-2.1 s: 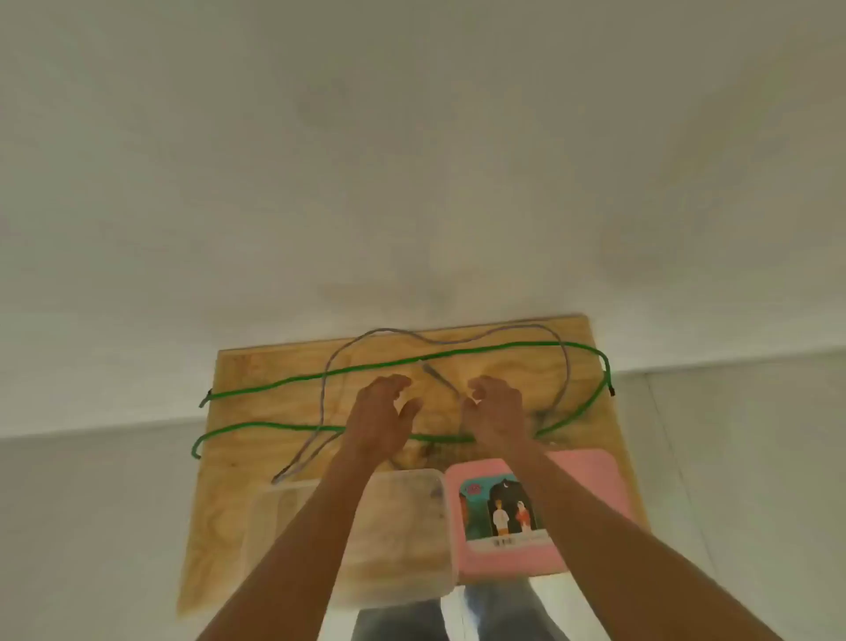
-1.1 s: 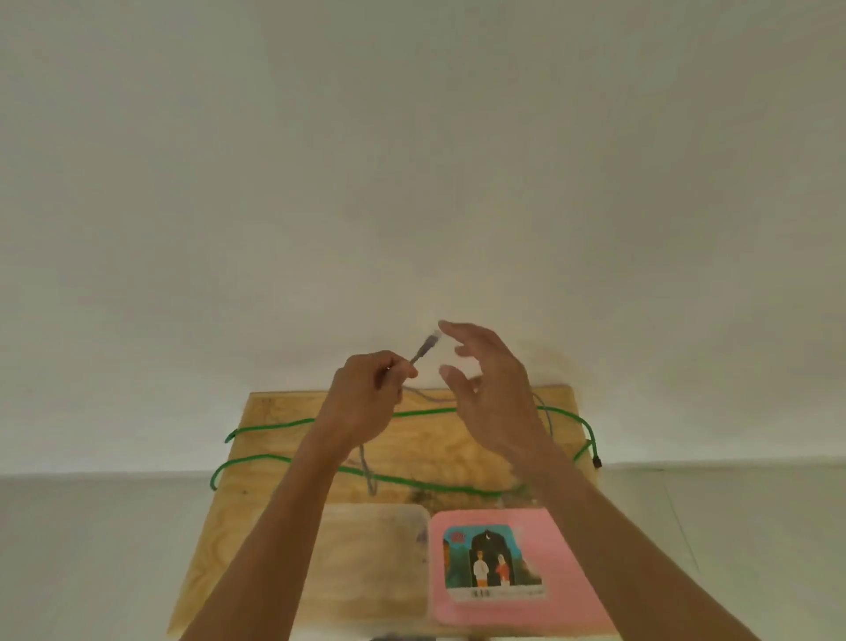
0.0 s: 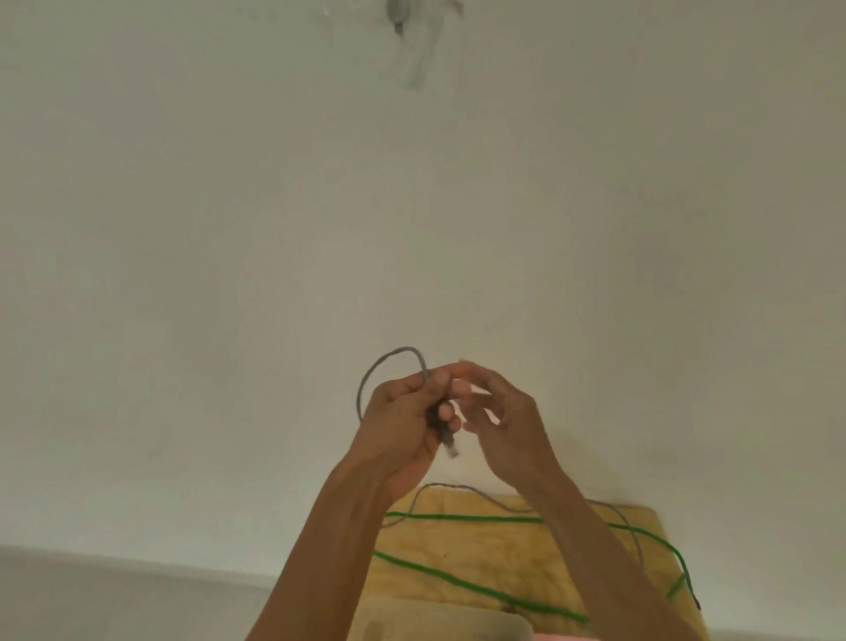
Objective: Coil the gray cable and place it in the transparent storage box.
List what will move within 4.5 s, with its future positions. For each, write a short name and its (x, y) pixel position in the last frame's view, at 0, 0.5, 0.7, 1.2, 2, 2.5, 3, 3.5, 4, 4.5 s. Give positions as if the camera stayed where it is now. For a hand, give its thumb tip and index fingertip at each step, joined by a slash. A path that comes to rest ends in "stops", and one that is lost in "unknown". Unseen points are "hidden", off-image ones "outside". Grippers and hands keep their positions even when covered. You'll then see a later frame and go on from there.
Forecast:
gray cable: (449, 486) (454, 527) (455, 529) (529, 482) (509, 413) (475, 380) (477, 408) (474, 361) (462, 362) (477, 369)
left hand: (446, 376)/(471, 378) (440, 341)/(463, 340) (438, 361)/(460, 359) (511, 371)/(552, 420) (515, 356)/(550, 423) (495, 349)/(512, 365) (490, 369)/(513, 418) (502, 335)/(519, 344) (480, 364)/(492, 409) (502, 333)/(523, 342)
right hand: (461, 402)/(453, 370) (426, 420)/(425, 452) (435, 451)/(428, 460) (513, 379)/(509, 374) (517, 359)/(520, 350) (468, 421)/(472, 457) (500, 372)/(496, 366) (474, 422)/(456, 422) (490, 385)/(479, 390) (472, 407)/(476, 423)

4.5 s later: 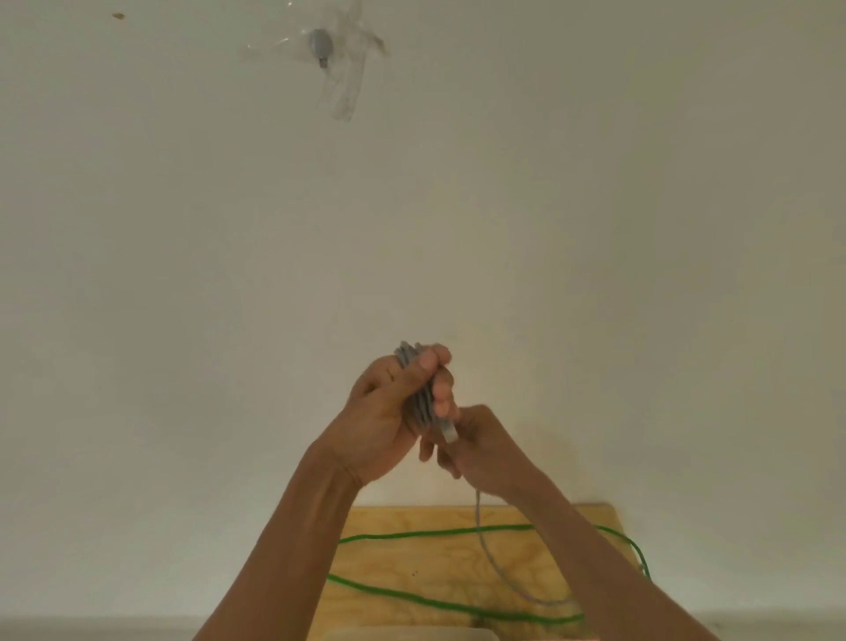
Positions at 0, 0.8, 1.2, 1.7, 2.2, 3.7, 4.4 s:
gray cable: (419, 390) (440, 423) (389, 352) (418, 428) (413, 386) (430, 444) (431, 436)
left hand: (434, 355)/(455, 363) (448, 366)/(479, 419) (391, 311)/(412, 327) (408, 372)/(453, 427) (420, 348)/(441, 367) (386, 363)/(402, 433) (381, 359)/(420, 423)
right hand: (417, 427)/(418, 444) (436, 362)/(437, 364) (410, 422)/(389, 422) (433, 369)/(432, 368) (406, 438)/(404, 470) (406, 389)/(427, 393) (437, 340)/(444, 354)

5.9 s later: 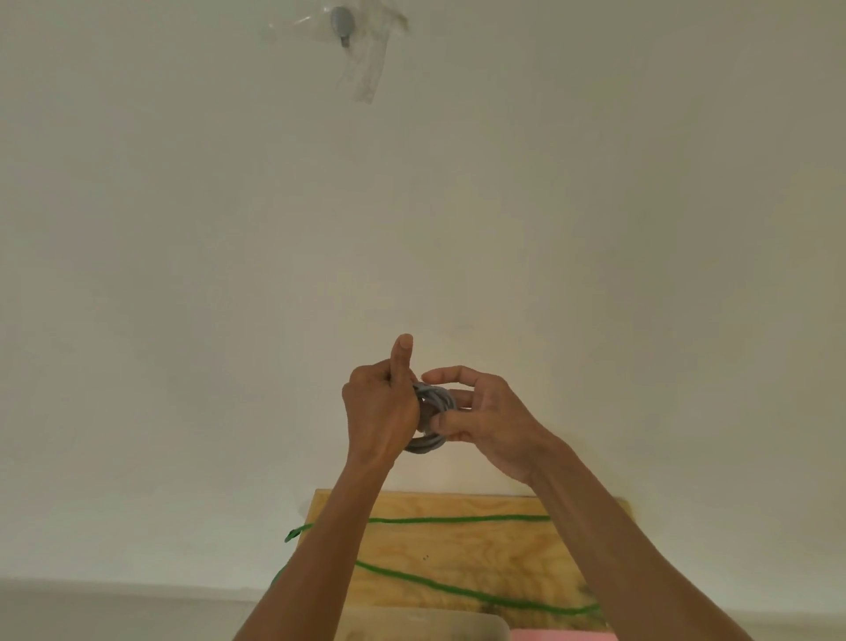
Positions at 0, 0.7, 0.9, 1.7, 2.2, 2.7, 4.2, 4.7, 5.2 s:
gray cable: (430, 416) (416, 431) (414, 430) (443, 446) (435, 426) (422, 422) (401, 415) (396, 415) (405, 425)
left hand: (400, 331)/(409, 394) (387, 350)/(391, 412) (387, 352)/(393, 412) (438, 373)/(430, 438) (414, 359)/(403, 425) (431, 363)/(417, 417) (392, 345)/(384, 412) (397, 355)/(380, 396) (396, 360)/(398, 415)
right hand: (429, 429)/(422, 382) (417, 436)/(400, 395) (412, 420)/(403, 405) (443, 374)/(442, 382) (435, 431)/(423, 421) (413, 437)/(416, 384) (411, 399)/(402, 398) (416, 417)/(407, 388) (408, 416)/(414, 386)

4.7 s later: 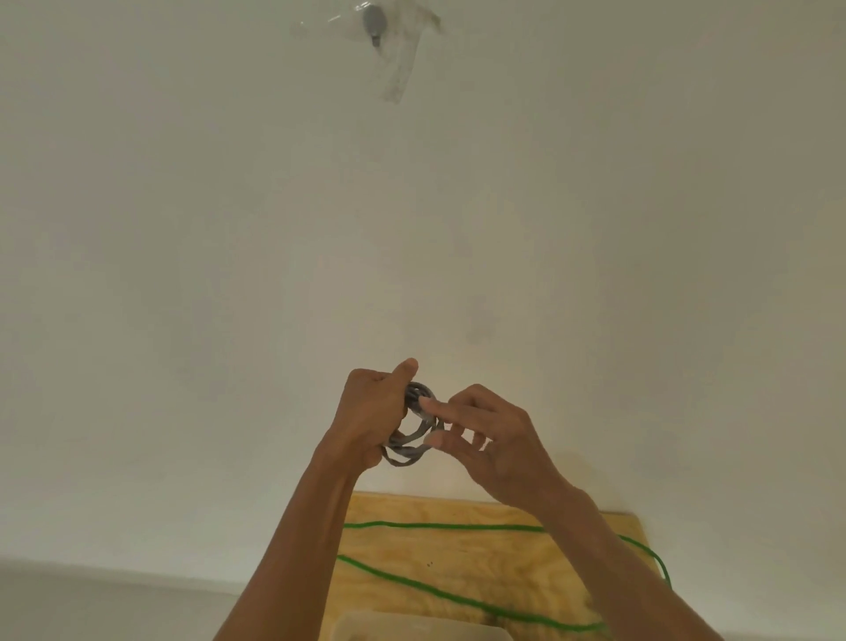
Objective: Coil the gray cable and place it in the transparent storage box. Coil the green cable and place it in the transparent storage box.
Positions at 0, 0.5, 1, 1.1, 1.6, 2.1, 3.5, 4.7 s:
gray cable: (412, 423) (420, 433) (388, 505) (383, 530) outside outside stops
green cable: (456, 526) (456, 526) (456, 526) (456, 526) (456, 526) (456, 526) (456, 526) (412, 422)
left hand: (413, 361)/(396, 402) (413, 365)/(412, 422) (378, 450)/(394, 476) (362, 476)/(372, 498) (341, 620)/(347, 593) outside/(345, 609) (385, 530)/(384, 511) (358, 436)/(363, 435)
right hand: (432, 426)/(424, 395) (423, 423)/(429, 392) (394, 493)/(410, 470) (392, 520)/(408, 501) outside/(405, 634) outside (463, 541)/(466, 534) (469, 455)/(466, 446)

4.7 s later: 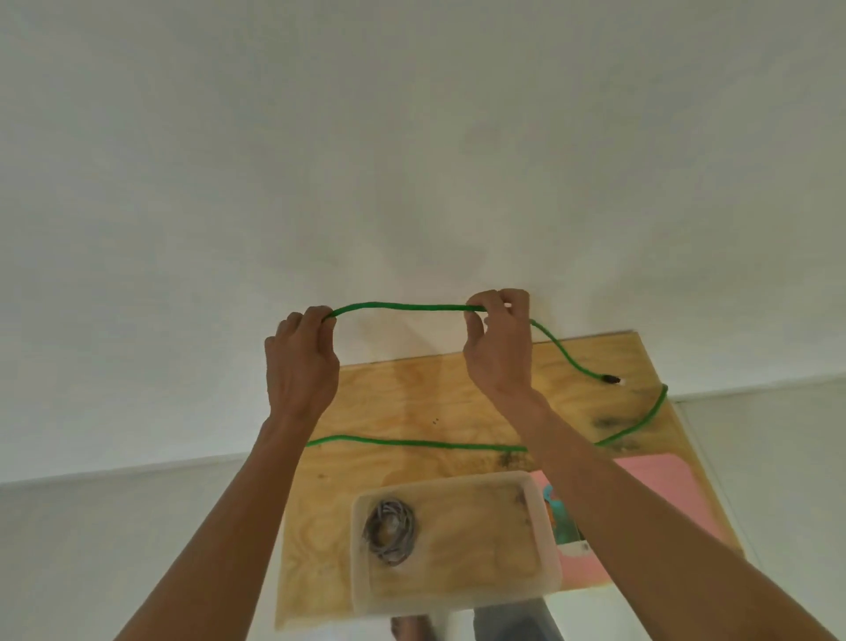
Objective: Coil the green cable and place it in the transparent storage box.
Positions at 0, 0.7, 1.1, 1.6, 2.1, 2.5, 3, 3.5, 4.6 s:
green cable: (410, 307) (551, 248) (655, 154) (570, 445) (483, 388) (522, 202) (555, 221) (505, 214) (576, 304)
left hand: (324, 320)/(331, 317) (478, 265)/(507, 287) (569, 322)/(571, 373) (579, 176)/(622, 204) (427, 67)/(471, 97) (462, 185)/(473, 260) (623, 118)/(654, 137) (493, 166)/(505, 219) (561, 175)/(611, 309)
right hand: (473, 316)/(469, 305) (483, 293)/(475, 295) (573, 173)/(563, 221) (483, 263)/(493, 289) (438, 286)/(422, 267) (498, 213)/(489, 191) (506, 245)/(503, 284) (547, 235)/(528, 200) (567, 200)/(570, 172)

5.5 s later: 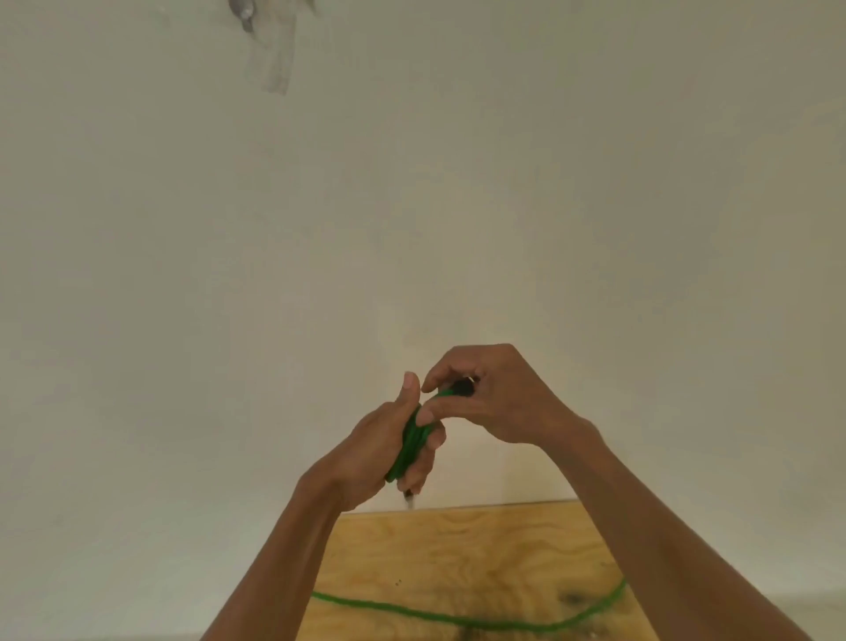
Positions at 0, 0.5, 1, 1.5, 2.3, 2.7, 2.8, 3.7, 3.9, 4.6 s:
green cable: (411, 440) (412, 404) (409, 405) (422, 416) (397, 385) (399, 402) (401, 407) (406, 421) (408, 428) (375, 499)
left hand: (414, 373)/(435, 451) (411, 340)/(426, 416) (378, 338)/(388, 402) (386, 345)/(385, 407) (359, 326)/(369, 384) (378, 338)/(383, 380) (380, 342)/(385, 384) (419, 376)/(402, 390) (418, 375)/(406, 395) (341, 437)/(368, 482)
right hand: (418, 409)/(430, 392) (422, 352)/(420, 372) (414, 353)/(400, 366) (423, 366)/(420, 356) (392, 384)/(392, 375) (382, 396)/(397, 362) (385, 397)/(394, 370) (403, 409)/(395, 382) (407, 409)/(405, 384) (382, 480)/(382, 459)

